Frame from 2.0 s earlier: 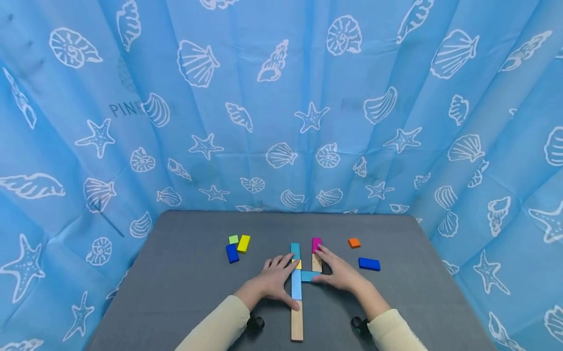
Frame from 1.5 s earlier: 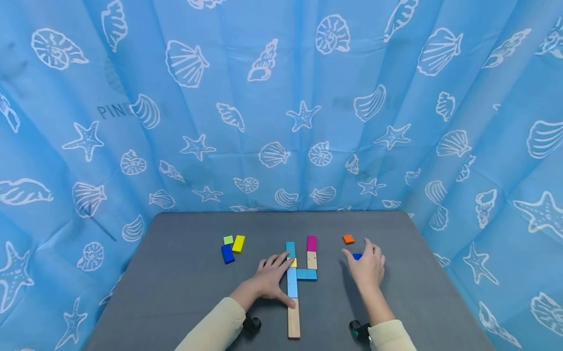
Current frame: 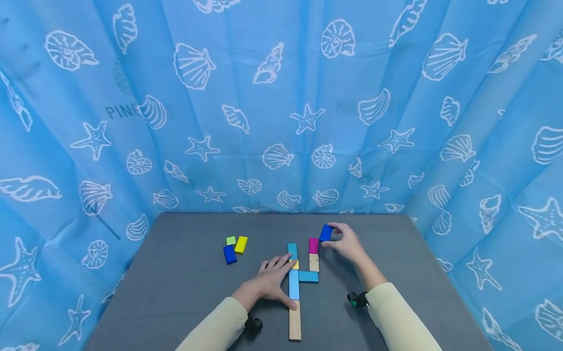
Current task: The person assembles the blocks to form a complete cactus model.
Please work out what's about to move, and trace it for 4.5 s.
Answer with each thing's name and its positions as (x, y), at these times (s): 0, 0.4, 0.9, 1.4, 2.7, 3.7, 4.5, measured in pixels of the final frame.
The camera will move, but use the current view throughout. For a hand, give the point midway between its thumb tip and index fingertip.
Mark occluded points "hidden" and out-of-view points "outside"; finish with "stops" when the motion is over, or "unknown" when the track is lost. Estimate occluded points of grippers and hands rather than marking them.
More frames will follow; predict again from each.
dark blue rectangular block: (326, 233) (314, 229) (297, 231) (292, 234) stops
small orange square block: (350, 242) (350, 242) (350, 242) (350, 242) hidden (350, 241) (334, 230)
right hand: (332, 233) (318, 229) (302, 229) (297, 233) (328, 229) (357, 244) (340, 230)

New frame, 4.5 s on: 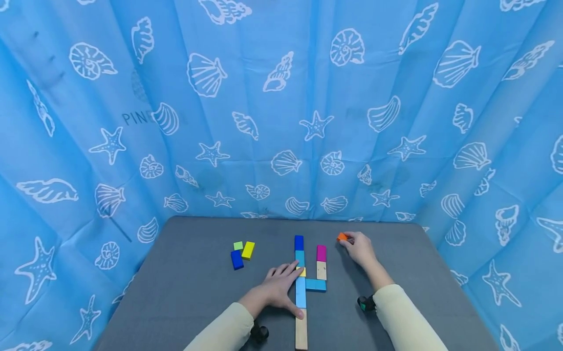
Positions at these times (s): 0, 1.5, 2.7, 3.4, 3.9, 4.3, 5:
small orange square block: (342, 238) (303, 229) (299, 232) stops
right hand: (348, 238) (307, 228) (307, 225) (322, 265) (321, 270) stops

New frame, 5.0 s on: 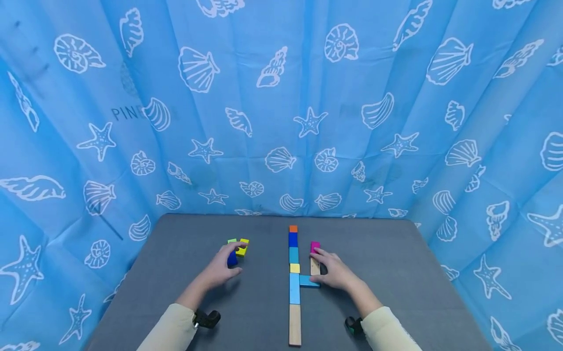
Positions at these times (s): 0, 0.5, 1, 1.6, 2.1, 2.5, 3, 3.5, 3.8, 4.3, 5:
dark blue rectangular block: (232, 258) (231, 257) (228, 263) (251, 260) (270, 262) (277, 259) stops
left hand: (250, 256) (236, 258) (235, 264) (258, 262) (277, 262) (284, 260) (286, 260) (288, 260) (284, 255) (264, 246) (249, 248)

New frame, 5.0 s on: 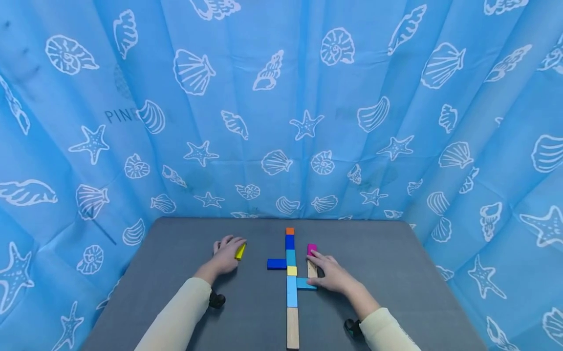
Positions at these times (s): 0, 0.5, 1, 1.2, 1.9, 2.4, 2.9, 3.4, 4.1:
yellow rectangular block: (240, 252) (251, 244) (265, 244) (268, 246) (271, 251) stops
left hand: (246, 251) (258, 244) (272, 244) (274, 246) (278, 251) (278, 249) (265, 242) (237, 241) (236, 246)

